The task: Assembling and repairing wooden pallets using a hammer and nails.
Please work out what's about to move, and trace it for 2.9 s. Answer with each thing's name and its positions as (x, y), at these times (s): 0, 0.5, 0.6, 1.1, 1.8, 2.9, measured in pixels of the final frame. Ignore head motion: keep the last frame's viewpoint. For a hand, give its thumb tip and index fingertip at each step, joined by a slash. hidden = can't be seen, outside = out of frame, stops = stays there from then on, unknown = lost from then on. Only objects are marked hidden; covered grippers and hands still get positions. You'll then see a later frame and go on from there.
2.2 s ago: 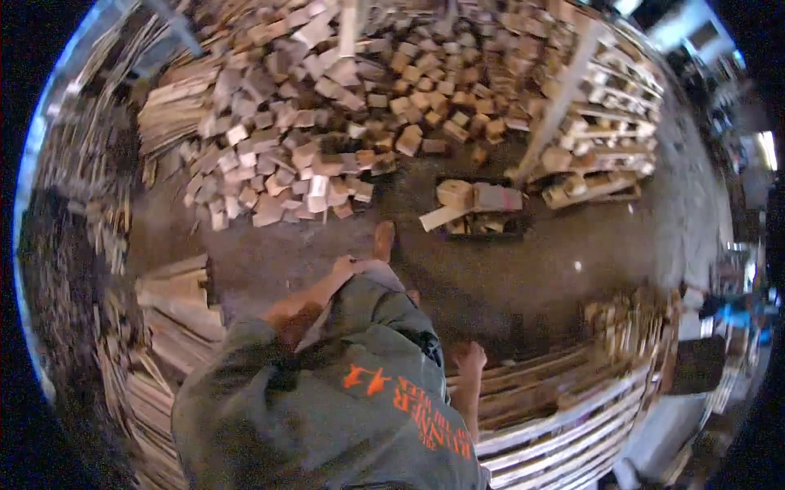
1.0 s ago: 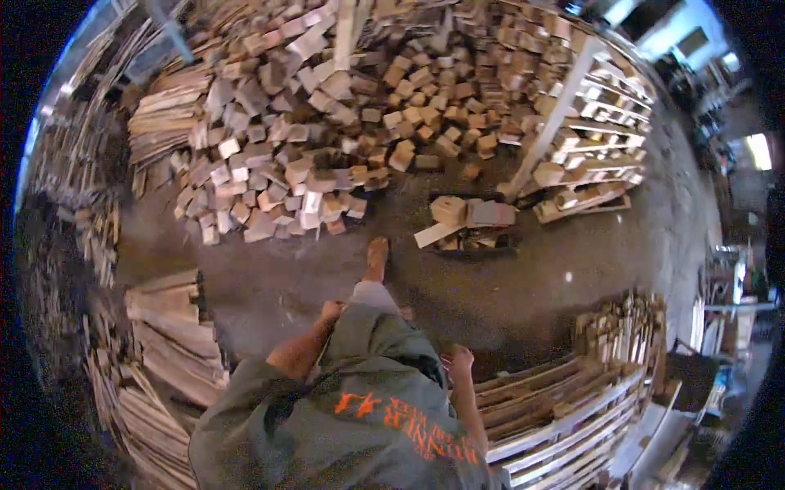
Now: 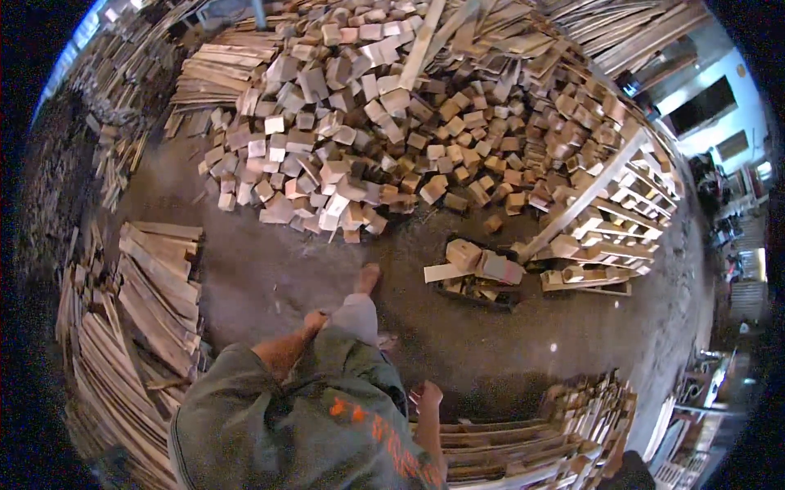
left hand: (332, 315)/(331, 312) (304, 325)/(301, 326) (296, 322)/(293, 325) (259, 303)/(259, 306) (252, 282)/(251, 277) (329, 268)/(335, 257)
right hand: (426, 383)/(422, 386) (417, 367)/(416, 367) (408, 359)/(408, 360) (362, 319)/(361, 321) (354, 314)/(357, 315) (390, 333)/(391, 334)

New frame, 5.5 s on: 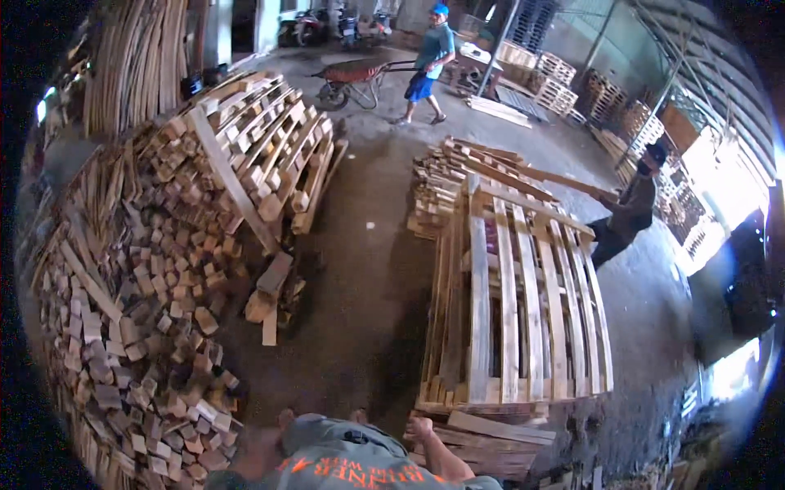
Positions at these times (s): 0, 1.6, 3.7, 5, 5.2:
left hand: (248, 473)/(251, 468) (226, 375)/(224, 379) (418, 450)/(417, 456) (319, 268)/(317, 273) (330, 262)/(329, 267)
right hand: (407, 417)/(406, 420) (353, 410)/(354, 408) unknown

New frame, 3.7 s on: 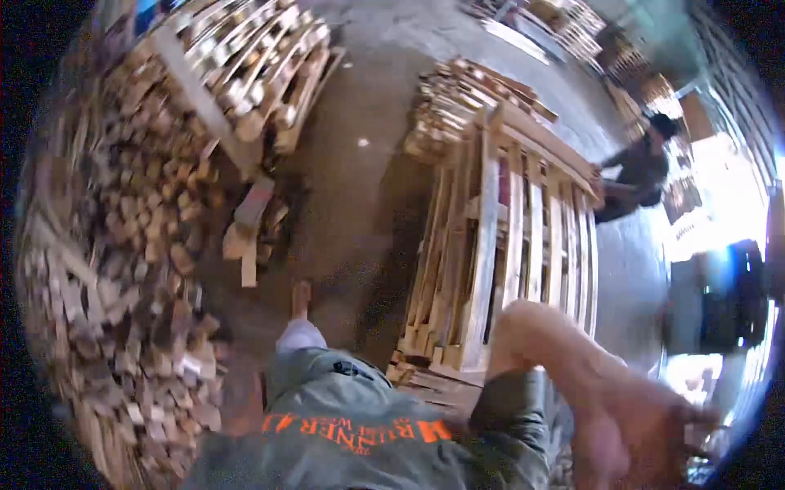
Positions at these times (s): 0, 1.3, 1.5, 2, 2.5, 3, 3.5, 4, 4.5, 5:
left hand: (408, 428)/(405, 430) (310, 205)/(307, 211) (323, 199)/(321, 205) (308, 179)/(305, 185) (364, 152)/(361, 155) (324, 167)/(320, 171) (339, 167)/(330, 174) (345, 165)/(335, 169) (348, 161)/(340, 165) (353, 148)/(345, 156)

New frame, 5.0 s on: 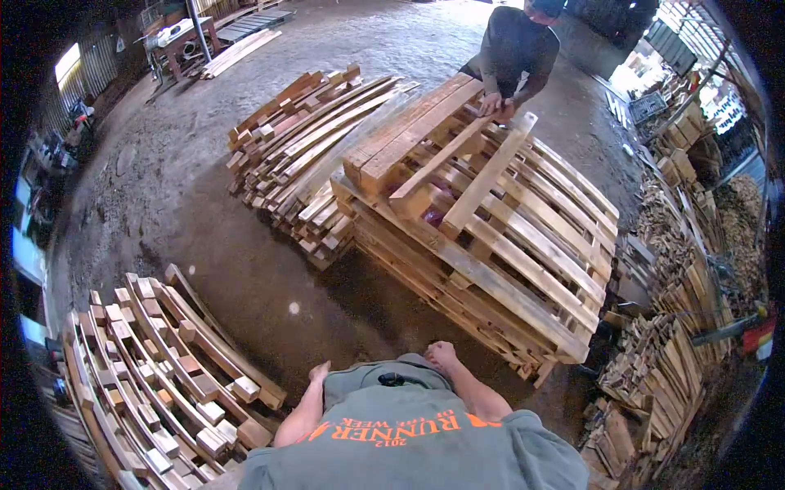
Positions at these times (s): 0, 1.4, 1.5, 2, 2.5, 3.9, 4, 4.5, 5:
dark brown pallet runner: (442, 157) (442, 157) (442, 157) (442, 157) (442, 157) (480, 155) (475, 155) (453, 150) (449, 151)
pale pallet runner: (489, 173) (489, 173) (489, 173) (489, 138) (503, 119) (501, 145) (496, 145) (473, 140) (468, 143)
left hand: (329, 361)/(330, 366) (309, 366)/(311, 370) (303, 369)/(305, 376) (287, 353)/(293, 358) (360, 198)/(358, 193) (460, 183)/(455, 178) (456, 181)/(450, 176) (438, 171)/(431, 169) (424, 166)/(419, 150)
right hand: (429, 347)/(428, 350) (484, 262)/(482, 265) (486, 239)/(485, 240) (488, 197)/(500, 203) (486, 197)/(497, 203) (473, 204)/(484, 207) (470, 199)/(482, 202) (450, 186)/(467, 190) (445, 182)/(461, 188)

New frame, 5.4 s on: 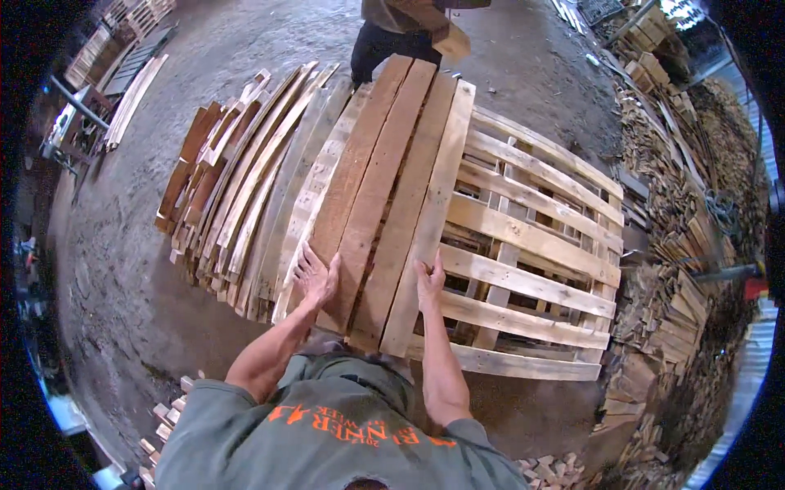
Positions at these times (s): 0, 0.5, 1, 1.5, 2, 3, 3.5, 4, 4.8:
reddish-brown rough-sawn pallet runner: (351, 165) (354, 187) (352, 193) (357, 190) (362, 185) (357, 185) (352, 186) (352, 186) (346, 191)
tan-brown pallet runner: (381, 181) (385, 196) (383, 197) (387, 197) (393, 193) (386, 194) (381, 196) stops
pale pallet runner: (437, 206) (441, 218) (437, 226) (441, 219) (441, 219) (441, 219) (439, 217) (435, 216) (444, 209)
grey-brown pallet runner: (451, 31) (451, 31) (451, 31) (451, 31) (451, 31) (495, 197) (466, 226) (462, 224) (548, 259)
left hand: (338, 258)/(301, 242) (320, 259)/(314, 244) (324, 266)/(320, 251) (330, 266)/(322, 247) (339, 270)/(323, 244) (321, 260)/(319, 251) (320, 264)/(314, 254) (322, 263)/(312, 252) (447, 244)/(412, 207)
right hand: (415, 262)/(436, 249) (431, 297)/(439, 288) (444, 306)/(432, 301) (446, 277)/(447, 263) (392, 260)/(394, 247) (497, 194)/(503, 194) (463, 253)/(482, 245) (462, 252)/(473, 242) (529, 331)/(540, 315)

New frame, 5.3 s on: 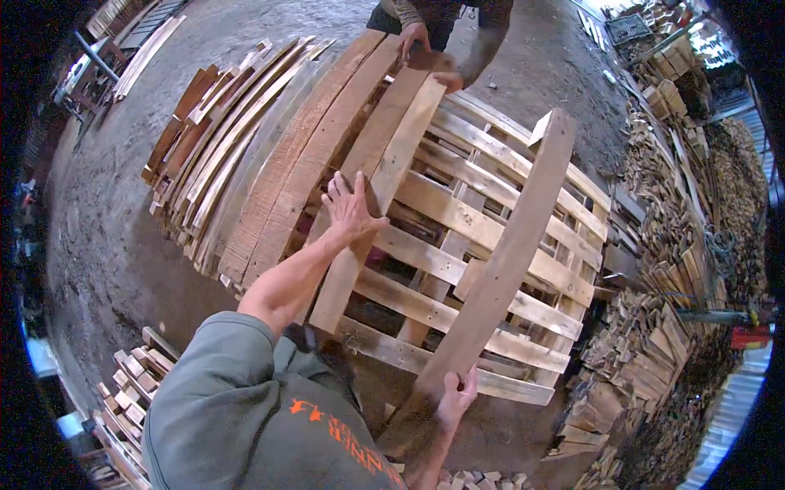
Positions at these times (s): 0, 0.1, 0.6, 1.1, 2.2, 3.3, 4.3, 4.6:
reddish-brown rough-sawn pallet runner: (286, 149) (286, 149) (286, 149) (286, 149) (296, 156) (343, 171) (323, 169) (323, 169)
tan-brown pallet runner: (313, 157) (313, 157) (313, 157) (313, 157) (322, 162) (371, 181) (349, 173) (349, 173)
dark brown pallet runner: (364, 157) (382, 150) (390, 139) (390, 139) hidden hidden hidden hidden
pale pallet runner: (381, 192) (398, 186) (438, 184) (438, 184) hidden hidden hidden hidden
grey-brown pallet runner: (504, 272) (506, 269) (480, 257) (375, 196) (377, 196) (402, 213) (287, 157) (270, 157)
left hand: (383, 223)/(358, 172) (401, 224)/(374, 173) (362, 199)/(335, 166) (199, 186)/(202, 181) (294, 156)/(290, 149) (341, 196)/(332, 171) (257, 220)/(251, 199) (288, 223)/(291, 210)
right hand: (451, 375)/(471, 356) (450, 378)/(470, 358) (421, 381)/(445, 358) (357, 250)/(382, 237) (370, 231)/(387, 227) (376, 274)/(409, 257) (304, 219)/(322, 198) (373, 283)/(398, 272)

